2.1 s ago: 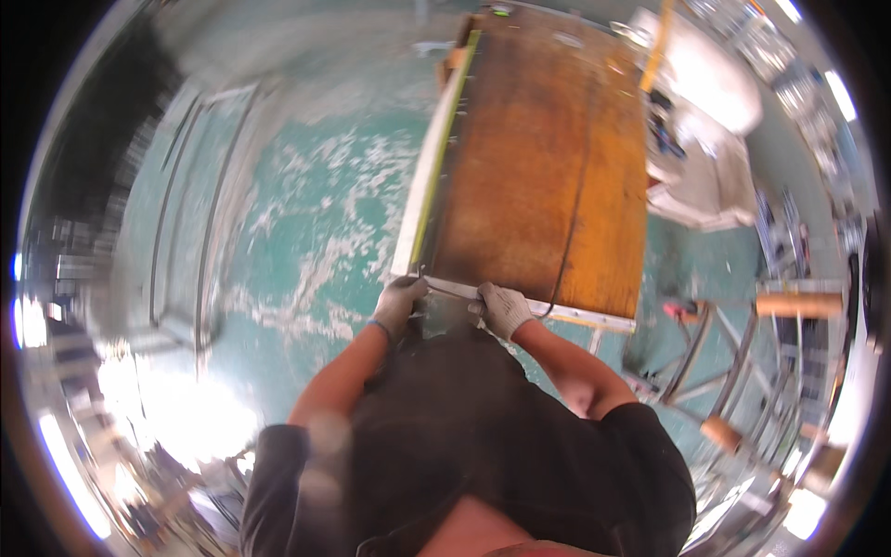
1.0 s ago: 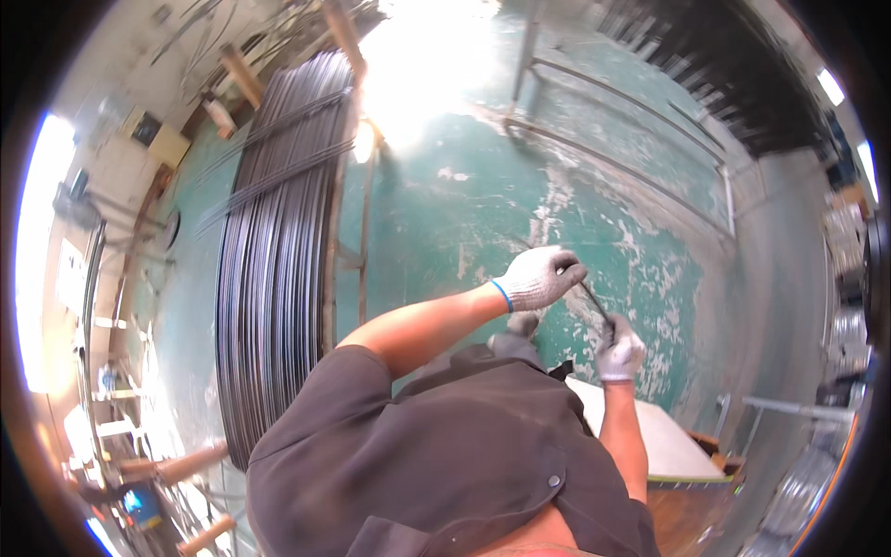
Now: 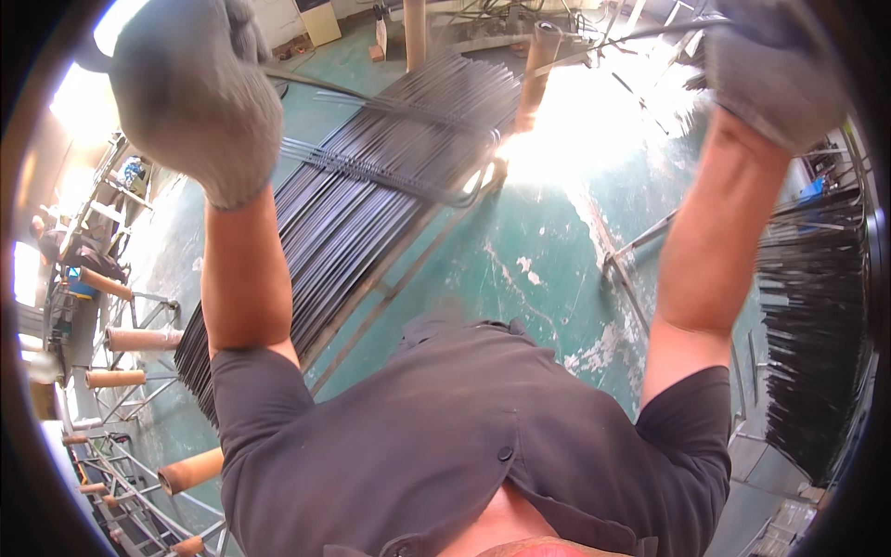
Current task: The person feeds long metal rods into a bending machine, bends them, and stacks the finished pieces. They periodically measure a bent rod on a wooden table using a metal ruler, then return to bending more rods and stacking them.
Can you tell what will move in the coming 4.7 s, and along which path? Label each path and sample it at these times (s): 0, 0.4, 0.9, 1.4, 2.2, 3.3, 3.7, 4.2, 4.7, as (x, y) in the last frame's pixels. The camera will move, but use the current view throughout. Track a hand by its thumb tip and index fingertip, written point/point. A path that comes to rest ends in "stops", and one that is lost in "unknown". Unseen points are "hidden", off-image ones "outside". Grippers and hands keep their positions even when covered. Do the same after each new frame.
single U-shaped metal rod: (654, 31) (465, 147) (483, 172) hidden hidden hidden hidden hidden hidden
bunch of U-shaped metal rods: (475, 178) (475, 178) (475, 178) (483, 193) (518, 177) (662, 24) (669, 26) (672, 21) outside
left hand: (212, 5)/outside (390, 133)/(402, 119) (444, 184)/(445, 181) (456, 225)/(446, 229) (477, 204)/(488, 211) (580, 11)/(580, 10) (617, 18)/(620, 20) (632, 41)/(635, 42) (643, 38)/(642, 38)

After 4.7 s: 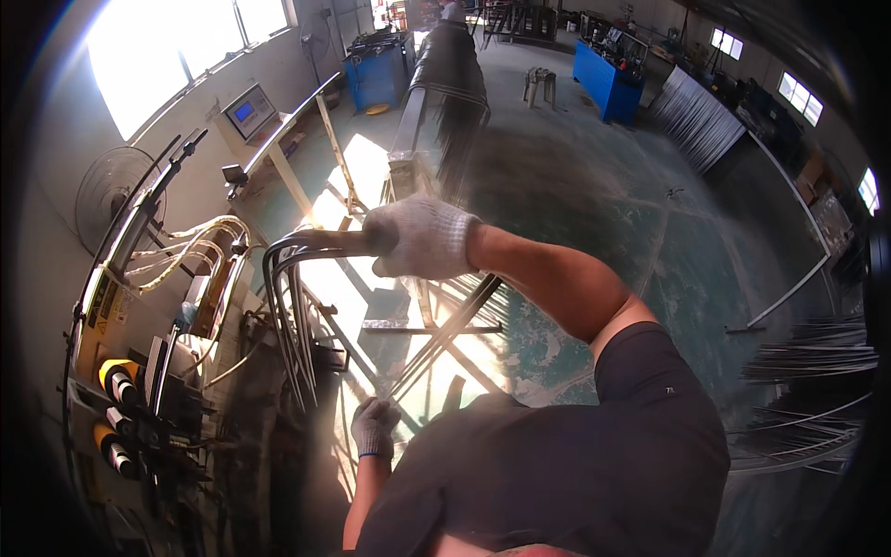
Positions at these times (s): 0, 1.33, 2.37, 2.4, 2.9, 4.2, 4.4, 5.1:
left hand: (380, 405)/(378, 400) (429, 475)/(429, 478) outside outside outside outside outside outside
right hand: (382, 266)/(385, 244) (354, 408)/(347, 406) outside outside outside outside outside outside

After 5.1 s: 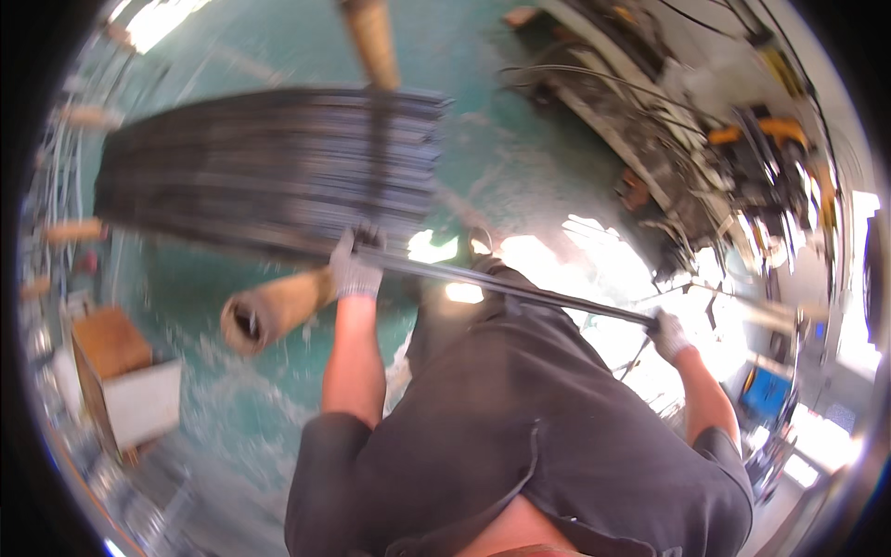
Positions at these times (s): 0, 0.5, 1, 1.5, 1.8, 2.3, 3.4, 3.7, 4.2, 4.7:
bundle of long dark metal rods: (411, 267) (650, 239) (763, 196) (771, 151) (765, 154) (766, 161) (805, 162) (800, 147) (788, 91) (773, 60)
left hand: (350, 228)/(361, 230) (449, 127)/(458, 120) (691, 49)/(689, 45) outside/(660, 6) (667, 18)/(670, 25) (695, 44)/(697, 52) (676, 26)/(679, 31) (693, 47)/(691, 50) outside outside
right hand: (642, 324)/(647, 321) (703, 297)/(715, 292) (724, 245)/(721, 239) (776, 219)/(774, 215) (775, 206)/(770, 204) (772, 206)/(766, 201) (750, 230)/(742, 227) (740, 213)/(734, 209) (697, 212)/(689, 212) (650, 245)/(640, 246)

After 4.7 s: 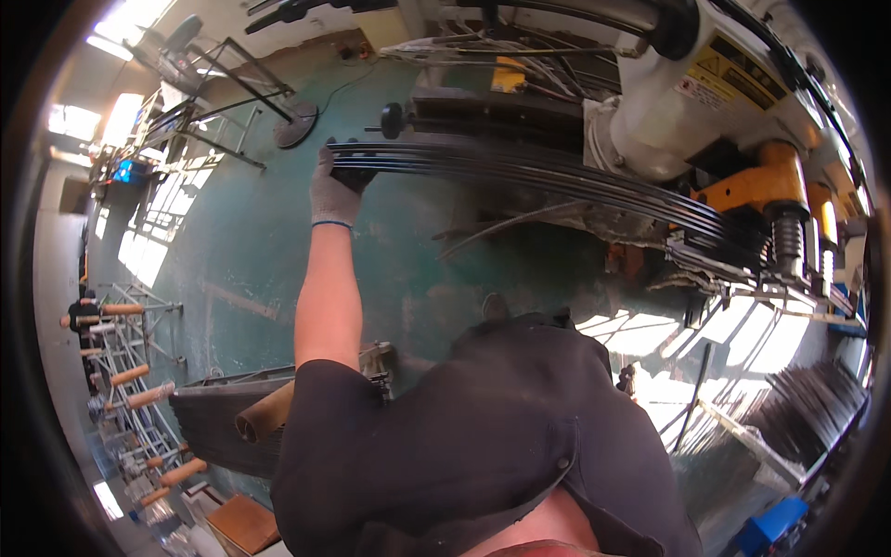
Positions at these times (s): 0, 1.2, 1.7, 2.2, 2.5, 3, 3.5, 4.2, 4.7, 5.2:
bundle of long dark metal rods: (703, 220) (788, 261) (788, 261) (799, 257) (811, 270) (831, 294) (822, 293) stops
left hand: (319, 154)/(335, 142) (604, 254)/(601, 245) (581, 237)/(584, 238) (578, 199)/(583, 194) (568, 179)/(578, 165) (715, 54)/(686, 29) unknown
right hand: (641, 364)/(631, 368) (684, 321)/(679, 329) (697, 322)/(689, 325) (770, 264)/(765, 262) (777, 259)/(773, 252) (775, 237)/(768, 223) (774, 232)/(772, 219) (798, 243)/(799, 225) (796, 240)/(795, 224) (792, 237)/(789, 227)

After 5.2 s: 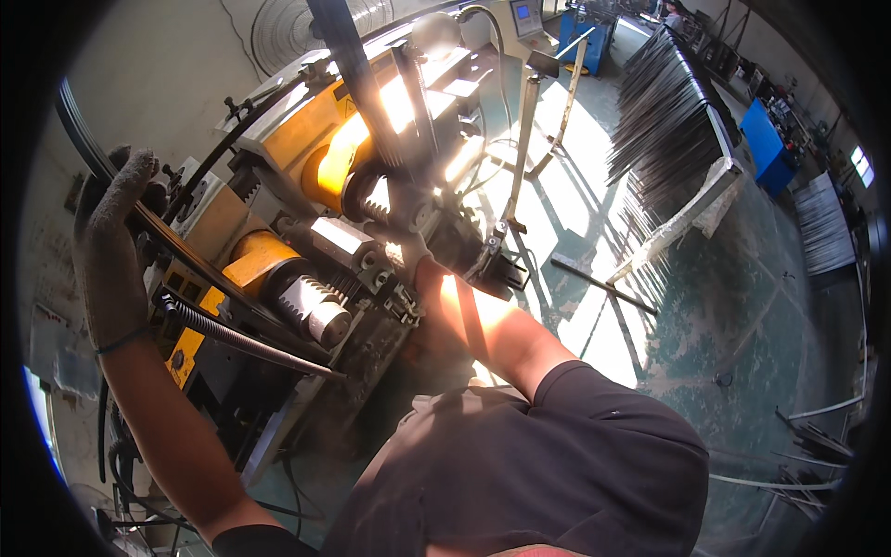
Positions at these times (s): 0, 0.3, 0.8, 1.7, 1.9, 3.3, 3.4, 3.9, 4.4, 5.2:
bundle of long dark metal rods: (365, 281) (357, 282) (358, 279) (361, 264) (368, 271) (704, 136) (701, 127) hidden hidden hidden
left hand: (139, 159)/(139, 154) (112, 175)/(118, 174) (131, 244)/(140, 235) (125, 249)/(134, 259) (113, 263)/(118, 274) (640, 287)/(628, 284) (635, 290)/(623, 287) (627, 399)/(615, 402) (621, 525)/(613, 526) outside
right hand: (371, 230)/(367, 223) (366, 230)/(363, 222) (368, 256)/(368, 255) (371, 251)/(368, 252) (368, 253)/(364, 255) (722, 144)/(721, 141) (720, 133)/(719, 132) (677, 244)/(680, 235) (560, 363)/(551, 350) outside

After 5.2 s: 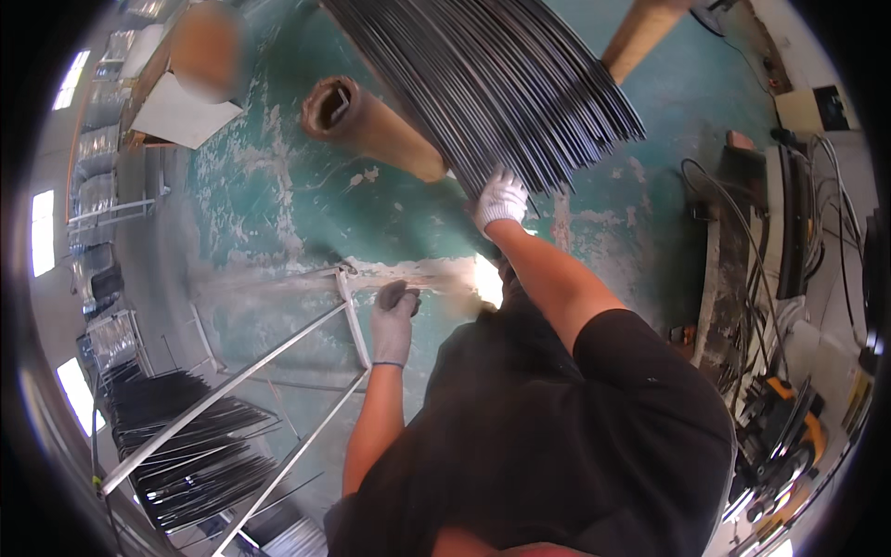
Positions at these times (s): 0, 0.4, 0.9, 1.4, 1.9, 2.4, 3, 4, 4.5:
bundle of long dark metal rods: hidden hidden (421, 103) (423, 86) (462, 168) (507, 230) (734, 379) (780, 409) (783, 419)
left hand: (415, 301)/(412, 291) (432, 317)/(427, 310) (417, 272)/(412, 267) (440, 258)/(438, 248) (470, 163)/(484, 173) (528, 214)/(530, 217) (785, 315)/(801, 306) (832, 275)/(829, 282) (833, 267)/(831, 273)
right hand: (471, 208)/(506, 171) (476, 179)/(482, 174) (474, 182)/(487, 173) (479, 153)/(490, 162) (587, 415)/(596, 421) (598, 443)/(600, 446) (697, 440)/(703, 436) (746, 470)/(750, 463) (768, 452)/(761, 454)

